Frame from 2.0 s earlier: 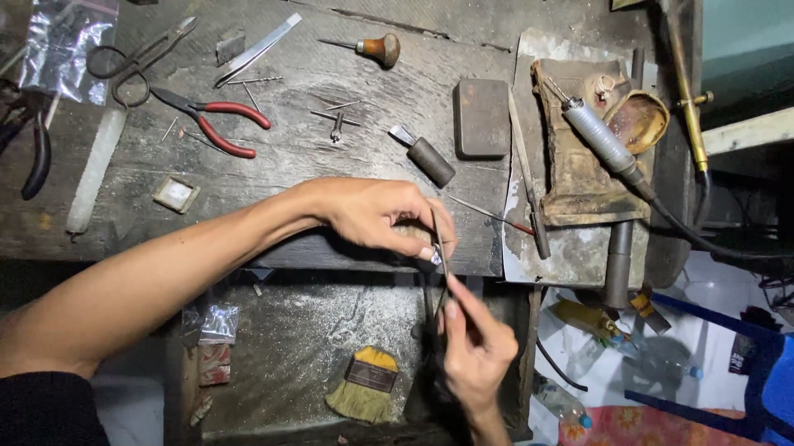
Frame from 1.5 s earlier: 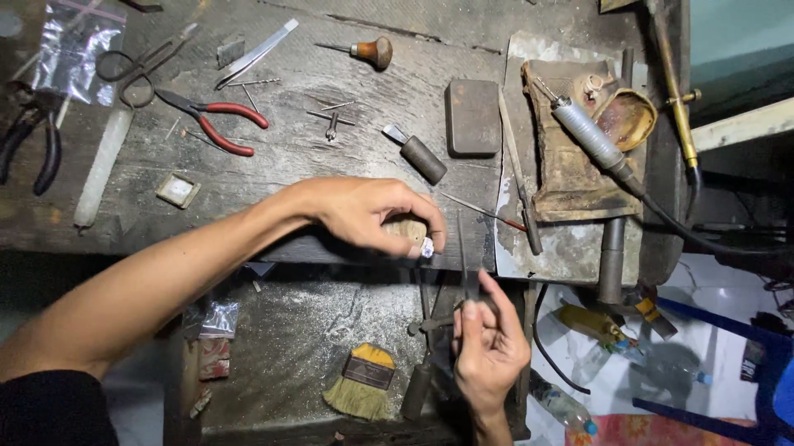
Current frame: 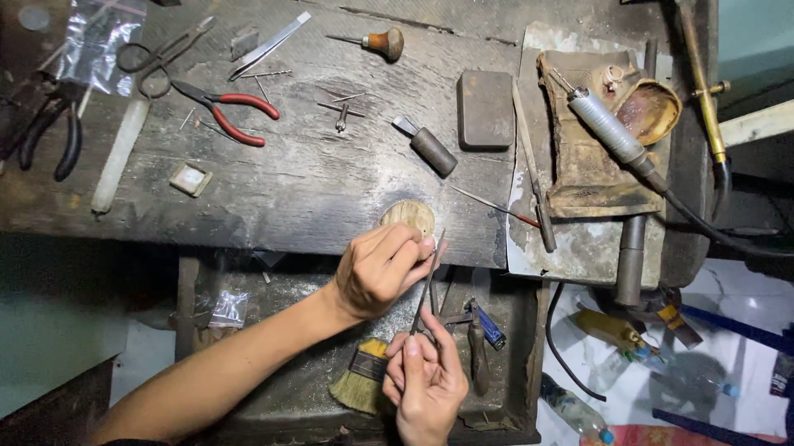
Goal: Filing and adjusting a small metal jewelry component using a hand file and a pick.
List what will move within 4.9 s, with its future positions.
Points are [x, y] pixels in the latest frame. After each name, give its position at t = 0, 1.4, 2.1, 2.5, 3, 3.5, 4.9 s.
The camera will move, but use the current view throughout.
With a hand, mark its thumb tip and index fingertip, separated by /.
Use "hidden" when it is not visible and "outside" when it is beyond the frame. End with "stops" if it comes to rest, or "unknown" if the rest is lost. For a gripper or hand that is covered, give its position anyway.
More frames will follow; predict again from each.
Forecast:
thin metal hand file: [428, 284] [438, 243] [473, 262] [445, 281] [440, 287] [434, 286] [432, 277]
right hand: [410, 344]/[424, 308] [444, 288]/[444, 251] [470, 311]/[484, 272] [439, 344]/[449, 308] [434, 349]/[443, 316] [423, 349]/[436, 315] [414, 325]/[435, 290]

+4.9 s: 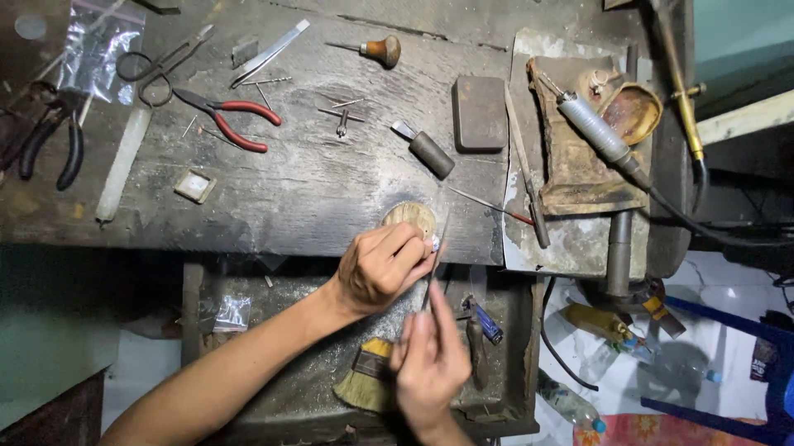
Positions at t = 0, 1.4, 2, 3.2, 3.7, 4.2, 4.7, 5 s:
thin metal hand file: [432, 276] [455, 255] [435, 248] [450, 216] [444, 221] [438, 229] [431, 238] [434, 231]
small silver ring: [434, 244] [432, 220] [435, 215] stops
left hand: [439, 245]/[414, 259] [451, 237]/[441, 219] [426, 223]/[444, 211] [435, 212]/[447, 213] stops
right hand: [416, 323]/[434, 289] [442, 314]/[454, 280] [417, 310]/[432, 276] [415, 257]/[431, 235] [402, 255]/[425, 235] [392, 271]/[411, 253] [389, 284]/[406, 261] [399, 277]/[411, 256]

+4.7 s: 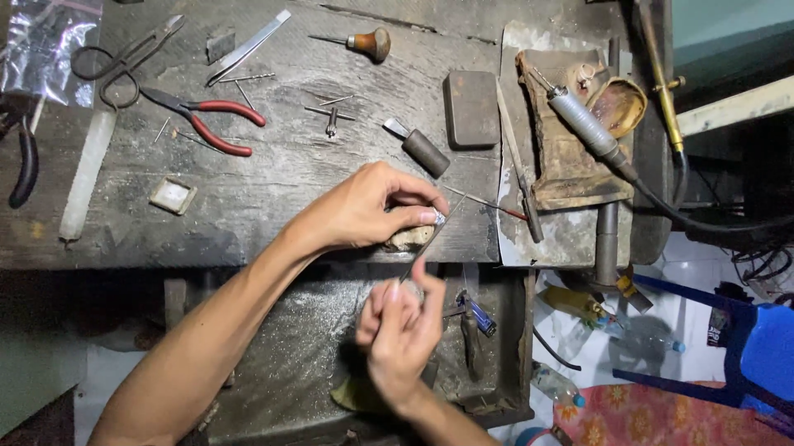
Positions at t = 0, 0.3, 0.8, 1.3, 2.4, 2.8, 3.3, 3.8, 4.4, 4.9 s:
thin metal hand file: [431, 242] [434, 235] [436, 235] [445, 221] [444, 211] [441, 215] [442, 222] [451, 239] [432, 242] [445, 243]
left hand: [436, 217]/[446, 216] [437, 215]/[447, 213] [435, 217]/[446, 213] [433, 219]/[450, 208] [433, 219]/[449, 207] [438, 218]/[450, 208] [436, 218]/[449, 208] [431, 217]/[442, 211] [422, 216]/[416, 205] [439, 218]/[441, 201]
right hand: [390, 292]/[406, 267] [399, 283]/[411, 261] [405, 291]/[415, 269] [427, 281]/[428, 260] [452, 267]/[442, 258] [459, 262]/[451, 256] [459, 268]/[450, 261] [450, 296]/[453, 264] [426, 305]/[432, 272] [437, 302]/[443, 269]

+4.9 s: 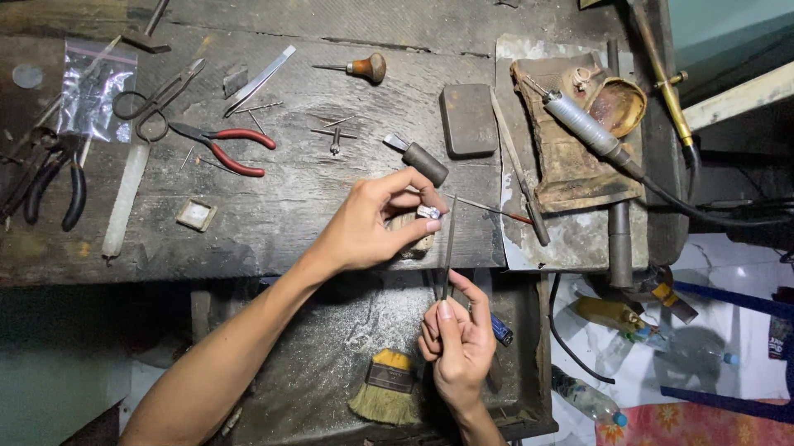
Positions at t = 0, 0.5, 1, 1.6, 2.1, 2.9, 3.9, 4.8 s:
thin metal hand file: [449, 249] [450, 245] [449, 233] [446, 231] [449, 232] [457, 233] [452, 235] [450, 235]
left hand: [437, 223]/[438, 207] [431, 229]/[445, 216] [425, 228]/[443, 217] [432, 225]/[443, 218] [436, 230]/[445, 215] [428, 223]/[443, 218] [423, 208]/[440, 211] [429, 221]/[441, 215]
right hand: [444, 307]/[449, 275] [445, 300]/[450, 270] [443, 290]/[450, 261] [438, 289]/[446, 259] [436, 290]/[446, 262] [445, 290]/[456, 262] [442, 292]/[451, 264] [440, 292]/[450, 264]

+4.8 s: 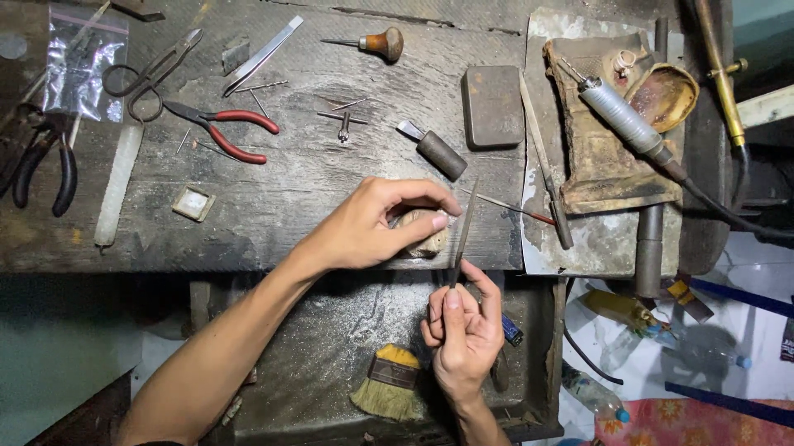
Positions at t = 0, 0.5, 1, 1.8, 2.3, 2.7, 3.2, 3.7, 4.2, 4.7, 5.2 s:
thin metal hand file: [464, 233] [458, 233] [457, 236] [459, 240] [459, 238] [464, 219] [455, 243] [466, 216] [463, 219] [463, 228] [458, 221]
left hand: [443, 221]/[457, 214] [433, 234]/[456, 212] [447, 228]/[455, 217] [445, 228]/[463, 215] [443, 229]/[460, 221] [445, 227]/[461, 218] [444, 228]/[459, 221] [444, 231]/[462, 215] [443, 227]/[460, 210] [437, 230]/[458, 215] [448, 229]/[459, 219]
right hand: [451, 294]/[463, 264] [446, 295]/[456, 265] [451, 297]/[456, 265] [456, 304]/[461, 273] [445, 296]/[458, 263] [445, 279]/[446, 260] [436, 306]/[434, 286] [459, 278]/[449, 271] [467, 274]/[455, 271] [480, 282]/[469, 274] [479, 266]/[465, 265]

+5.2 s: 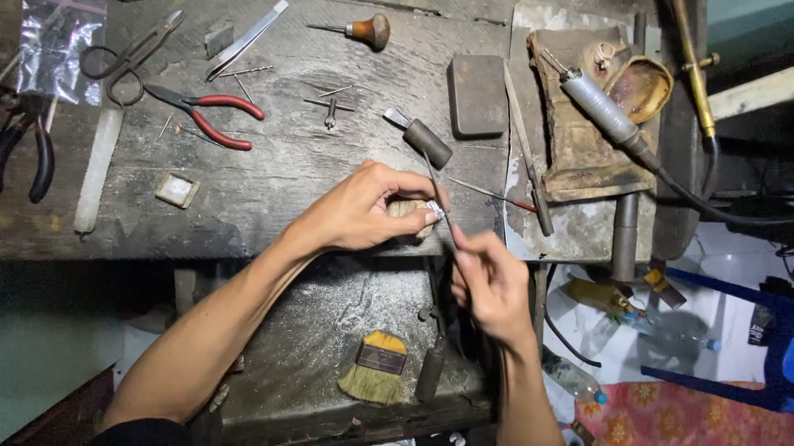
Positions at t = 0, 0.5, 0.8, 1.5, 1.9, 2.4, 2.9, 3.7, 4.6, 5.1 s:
thin metal hand file: [443, 208] [445, 220] [445, 206] [444, 224] [440, 225] [434, 234] [448, 210] [454, 208] [421, 236] [437, 225]
right hand: [463, 252]/[449, 251] [465, 271]/[452, 266] [450, 257]/[446, 256] [435, 288]/[434, 293] [422, 280]/[419, 281] [408, 288]/[408, 280] [416, 261]/[419, 249] [417, 244]/[427, 230] [378, 278]/[383, 274] [410, 273]/[411, 267]

